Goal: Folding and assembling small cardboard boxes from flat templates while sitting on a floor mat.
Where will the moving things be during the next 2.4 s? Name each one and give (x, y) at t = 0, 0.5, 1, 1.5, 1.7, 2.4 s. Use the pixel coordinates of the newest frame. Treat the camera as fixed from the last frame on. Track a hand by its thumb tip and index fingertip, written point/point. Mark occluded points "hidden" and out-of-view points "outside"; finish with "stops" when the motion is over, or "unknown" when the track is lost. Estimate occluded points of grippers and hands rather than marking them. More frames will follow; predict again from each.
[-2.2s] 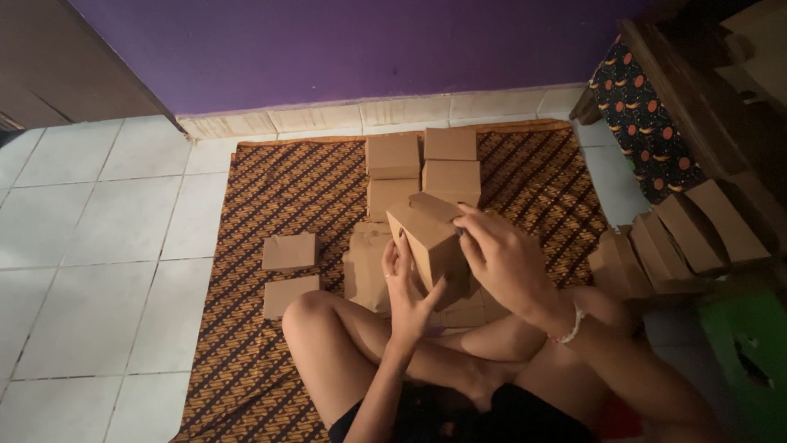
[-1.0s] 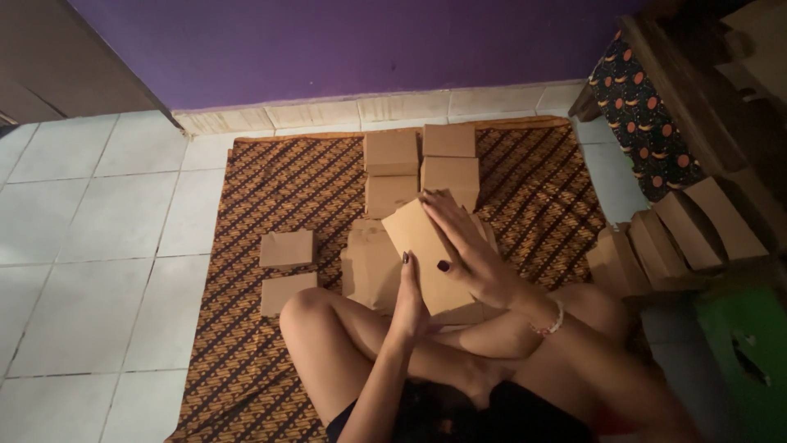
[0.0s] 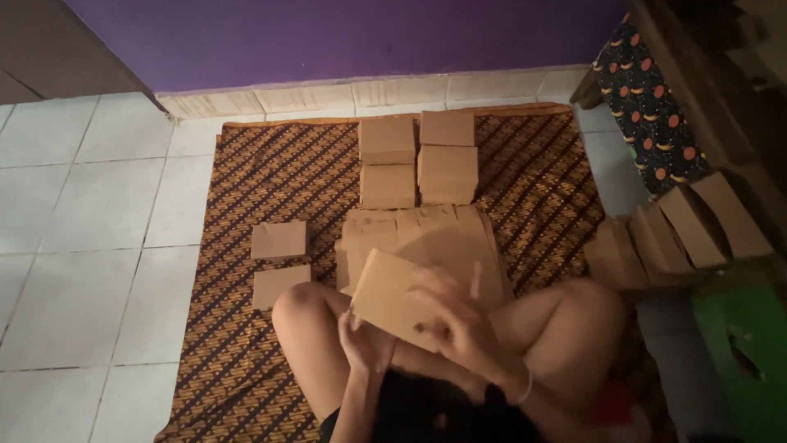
small brown cardboard box: (401, 298) (402, 287) (389, 219) (373, 170) (376, 165) (377, 161)
left hand: (350, 310)/(356, 318) (356, 318)/(374, 294) (344, 305)/(366, 284) (355, 298)/(380, 282) stops
right hand: (411, 322)/(408, 295) (441, 328)/(441, 318) (427, 244)/(430, 240) (408, 188)/(406, 190) (412, 186)/(408, 192) (415, 180)/(412, 188)

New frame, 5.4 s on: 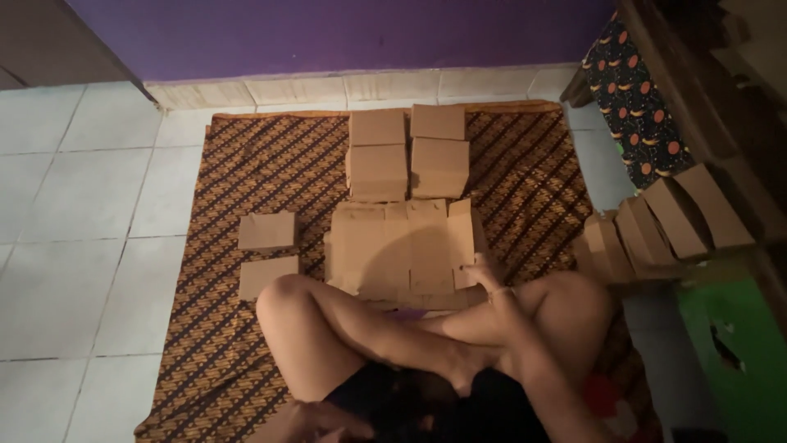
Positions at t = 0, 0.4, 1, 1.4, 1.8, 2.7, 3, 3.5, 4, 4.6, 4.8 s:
brown cardboard box template: (403, 250) (405, 248) (408, 231) (411, 234) (416, 255) (425, 254) (423, 263) (421, 257) (439, 238) (424, 228) (424, 229)
left hand: (346, 431)/(360, 438) (367, 357)/(362, 332) (433, 264)/(400, 213) (393, 261)/(397, 218) (371, 260)/(387, 235) (421, 223)/(404, 250) (395, 218)/(409, 237) (395, 227)/(390, 222) (435, 234)/(430, 207) (443, 233)/(436, 209) (444, 235)/(437, 211)
right hand: (464, 269)/(471, 267) (449, 263)/(446, 259) (424, 291)/(426, 276) (401, 322)/(398, 307) (480, 246)/(506, 208) (472, 235)/(472, 232) (458, 252)/(455, 238) (474, 225)/(477, 224) (478, 203)/(484, 207) (468, 211)/(469, 213) (469, 211)/(469, 215)

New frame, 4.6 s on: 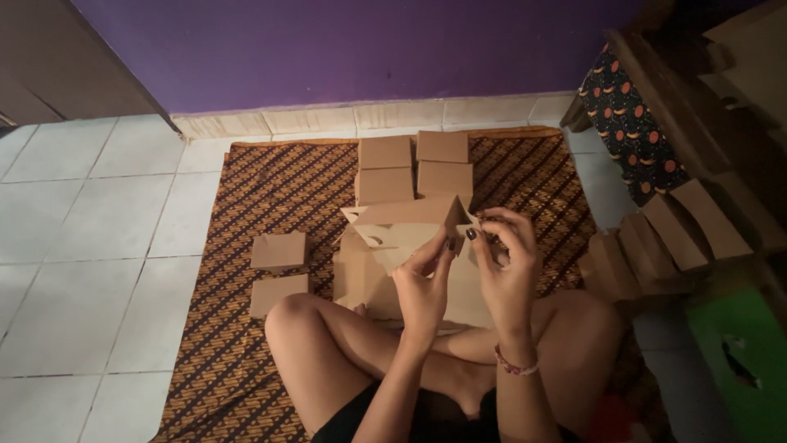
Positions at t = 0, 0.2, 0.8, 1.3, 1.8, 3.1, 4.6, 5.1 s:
brown cardboard box template: (430, 240) (431, 240) (426, 242) (424, 240) (418, 238) (431, 242) (445, 242) (456, 235)
left hand: (450, 249)/(443, 227) (450, 251)/(443, 229) (452, 252)/(443, 230) (452, 252)/(445, 230) (451, 252)/(445, 231) (439, 250)/(436, 230) (392, 251)/(425, 235) (413, 247)/(422, 232)
right hand: (473, 227)/(474, 230) (474, 227)/(474, 231) (471, 227)/(473, 233) (469, 230)/(470, 231) (470, 229)/(472, 230) (464, 234)/(464, 234) (511, 222)/(510, 226) (535, 228)/(541, 224)

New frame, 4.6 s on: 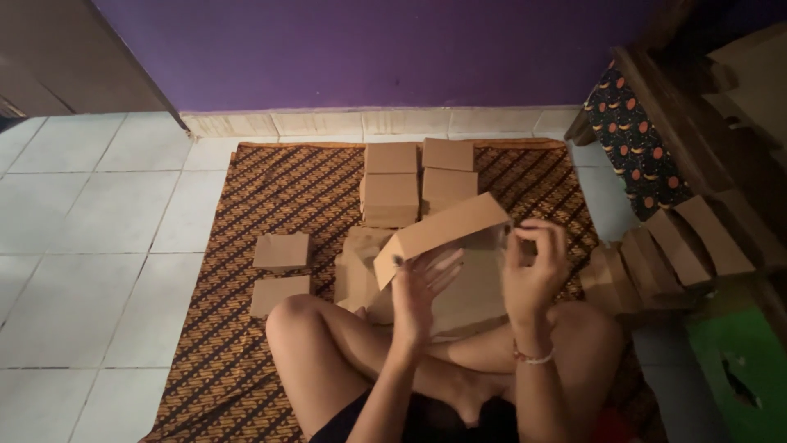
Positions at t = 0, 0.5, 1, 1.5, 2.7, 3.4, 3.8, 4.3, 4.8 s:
brown cardboard box template: (451, 246) (463, 239) (432, 239) (430, 246) (413, 273) (412, 276) (411, 281) (411, 287) (413, 277)
left hand: (398, 252)/(431, 239) (419, 250)/(428, 236) (466, 293)/(468, 281) (460, 281)/(467, 272) (467, 252)/(466, 270) (462, 260)/(468, 264) (452, 271)/(456, 274) (458, 277)/(461, 258) (432, 261)/(442, 268)
right hand: (517, 228)/(516, 233) (540, 236)/(547, 231) (470, 301)/(462, 273) (477, 293)/(476, 288) (481, 261)/(492, 260) (479, 262)/(493, 261) (481, 262)/(497, 261) (493, 242)/(487, 242) (499, 262)/(491, 262)

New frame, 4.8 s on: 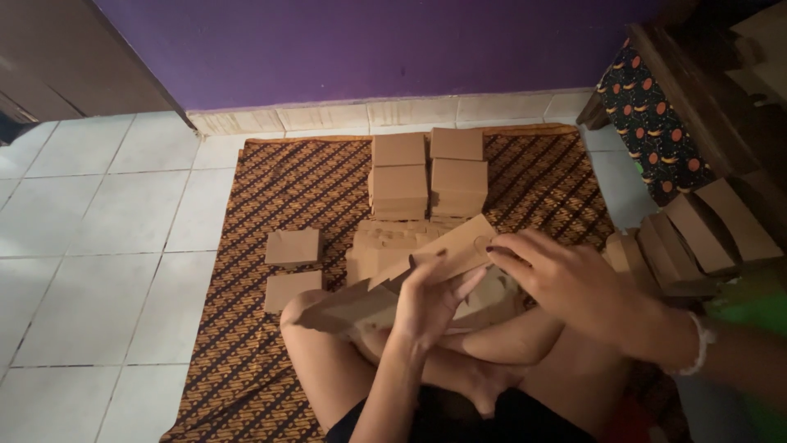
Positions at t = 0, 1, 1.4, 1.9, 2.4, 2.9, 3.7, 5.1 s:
brown cardboard box template: (421, 273) (430, 301) (461, 264) (456, 261) (448, 240) (432, 262) (426, 270) (432, 260)
left hand: (440, 256)/(450, 263) (453, 258)/(491, 261) (400, 250)/(461, 254) (427, 258)/(442, 256) (439, 257)/(442, 241) (454, 262)/(451, 250) (443, 279)/(430, 264) (438, 250)/(442, 242)
right hand: (509, 255)/(500, 255) (474, 255)/(481, 258) (498, 232)/(495, 242) (506, 228)/(504, 237) (493, 216)/(494, 222) (470, 234)/(479, 238) (466, 240)/(472, 240) (457, 247)/(458, 253)

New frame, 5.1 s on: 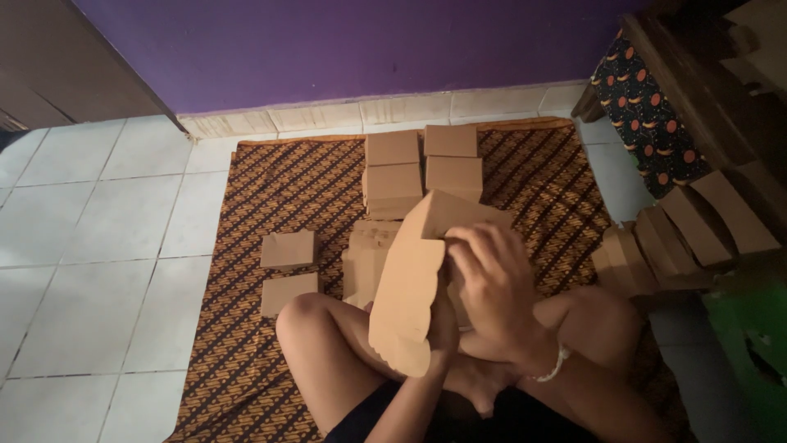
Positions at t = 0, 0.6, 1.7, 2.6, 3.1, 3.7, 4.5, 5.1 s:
brown cardboard box template: (424, 261) (418, 247) (421, 239) (446, 241) (445, 236) (444, 233) (439, 243) (436, 248)
left hand: (431, 250)/(435, 241) (389, 251)/(399, 238) (375, 261)/(386, 251) (436, 237)/(445, 263) (419, 236)/(434, 256) (421, 227)/(447, 234) (446, 252)/(454, 253) (475, 274)/(459, 242)
right hand: (450, 248)/(450, 253) (459, 289)/(442, 276) (499, 212)/(509, 232) (498, 221)/(496, 210) (491, 221)/(477, 227) (479, 233)/(478, 240) (466, 243)/(467, 235) (467, 244)/(466, 242)

